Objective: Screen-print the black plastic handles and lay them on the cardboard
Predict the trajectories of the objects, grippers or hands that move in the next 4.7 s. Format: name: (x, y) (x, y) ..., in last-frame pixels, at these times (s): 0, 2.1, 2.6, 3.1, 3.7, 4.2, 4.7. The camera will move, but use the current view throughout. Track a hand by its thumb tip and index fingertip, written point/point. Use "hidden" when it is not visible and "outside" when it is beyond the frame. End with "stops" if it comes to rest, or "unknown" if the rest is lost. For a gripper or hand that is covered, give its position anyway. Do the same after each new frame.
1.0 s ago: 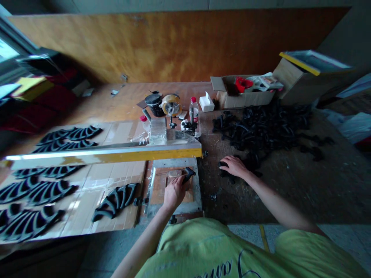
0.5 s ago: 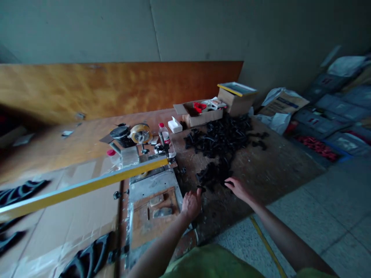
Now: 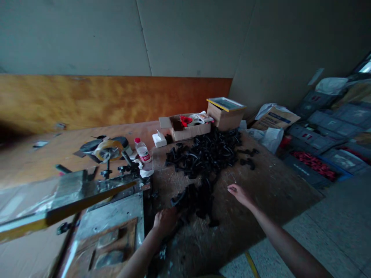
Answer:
pile of black plastic handles: (204, 158) (192, 184) (197, 178) (197, 178) (197, 170) (200, 169) (200, 169)
right hand: (228, 188)/(227, 188) (209, 173)/(201, 171) (208, 141)/(208, 138) (204, 139)/(207, 138) (210, 149)/(209, 151) (208, 135)/(211, 130) (211, 136)/(212, 132)

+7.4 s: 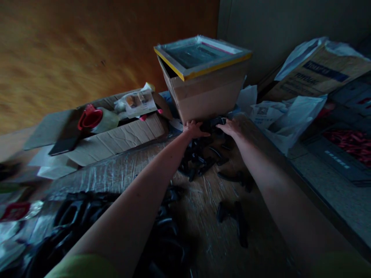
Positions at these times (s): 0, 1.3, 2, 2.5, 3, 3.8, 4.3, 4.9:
pile of black plastic handles: (116, 236) outside (73, 270) outside outside outside stops
left hand: (209, 136)/(201, 124) outside (201, 188)/(198, 162) (156, 225)/(165, 199) outside/(77, 251) (171, 236)/(171, 209) outside outside
right hand: (216, 126)/(223, 121) outside (214, 176)/(216, 156) (176, 214)/(170, 205) outside (231, 172)/(224, 166) (205, 172)/(206, 161) outside

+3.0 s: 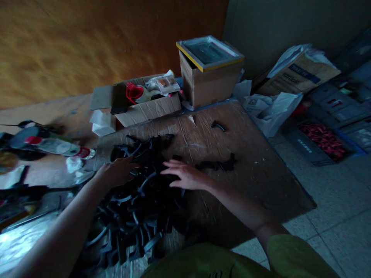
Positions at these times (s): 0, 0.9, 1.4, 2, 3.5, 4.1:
left hand: (132, 174)/(139, 165) (191, 159)/(190, 148) (123, 189)/(115, 178) (155, 262)/(138, 250) outside outside
right hand: (173, 183)/(162, 173) (225, 136)/(221, 134) (208, 137)/(209, 131) (206, 239)/(189, 229) outside/(95, 274) outside

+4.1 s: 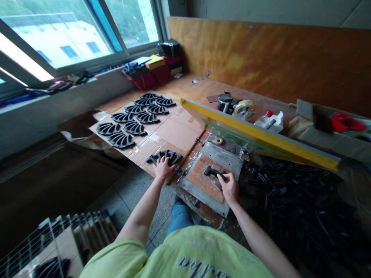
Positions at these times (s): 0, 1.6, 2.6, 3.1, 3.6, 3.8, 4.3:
yellow-edged screen printing frame: (255, 139) (255, 139) (238, 160) (214, 173) stops
squeegee: (234, 128) (234, 128) (234, 128) (217, 156) (218, 158) (215, 157) (218, 159)
fan-shaped bunch of black handles: (165, 158) (180, 102) (181, 105) stops
left hand: (176, 164)/(170, 158) (186, 113)/(185, 108) (192, 123)/(198, 136) (193, 164)/(193, 155) (193, 164)/(194, 159) stops
right hand: (219, 175)/(222, 178) (218, 180)/(223, 170) (226, 184)/(225, 179) (217, 161)/(220, 156) (215, 168)/(217, 167) (215, 163)/(217, 161) (215, 179)/(212, 179)

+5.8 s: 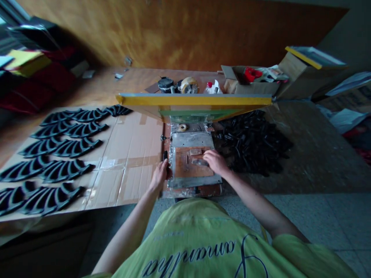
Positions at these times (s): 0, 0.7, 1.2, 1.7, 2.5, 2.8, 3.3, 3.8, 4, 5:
yellow-edged screen printing frame: (194, 107) (201, 105) (193, 158) (193, 157) (198, 107) (198, 106) (198, 106) (198, 106) (198, 106) (193, 157)
black plastic handle: (166, 158) (144, 169) stops
black plastic handle: hidden (192, 158) hidden hidden (195, 158) (192, 157) (171, 162) (137, 172) stops
black plastic handle: hidden hidden hidden hidden hidden hidden (220, 165) (208, 153) (189, 161) hidden
left hand: (168, 161)/(172, 168) (143, 116)/(157, 118) (170, 164)/(167, 157) (171, 164)/(168, 159) (142, 118)/(156, 120) (170, 143)/(178, 145) unknown
right hand: (206, 161)/(205, 164) (194, 159)/(190, 158) (204, 137)/(204, 128) (199, 160)/(196, 162) (207, 142)/(211, 143) (196, 158)/(199, 157) (226, 167)/(221, 162) (212, 150)/(214, 147) (195, 155)/(202, 154) (198, 159)/(195, 161)

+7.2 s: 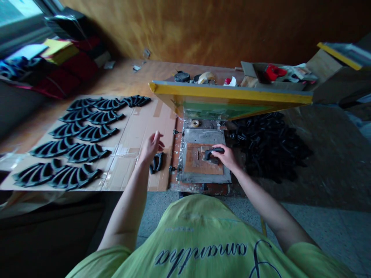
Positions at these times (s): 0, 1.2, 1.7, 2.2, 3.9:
yellow-edged screen printing frame: (223, 101) (204, 153) (205, 154) (224, 99) (209, 152)
squeegee: hidden (204, 140) (204, 135) hidden (208, 123)
black plastic handle: (213, 152) hidden hidden (205, 155) (139, 169)
left hand: (157, 124)/(165, 128) (181, 158)/(179, 154) (181, 157)/(178, 151) (165, 108)/(175, 110) (171, 144)/(178, 144)
right hand: (214, 152)/(214, 148) (210, 159)/(208, 160) (206, 138)/(204, 125) (211, 154)/(215, 154) (230, 139)/(228, 136)

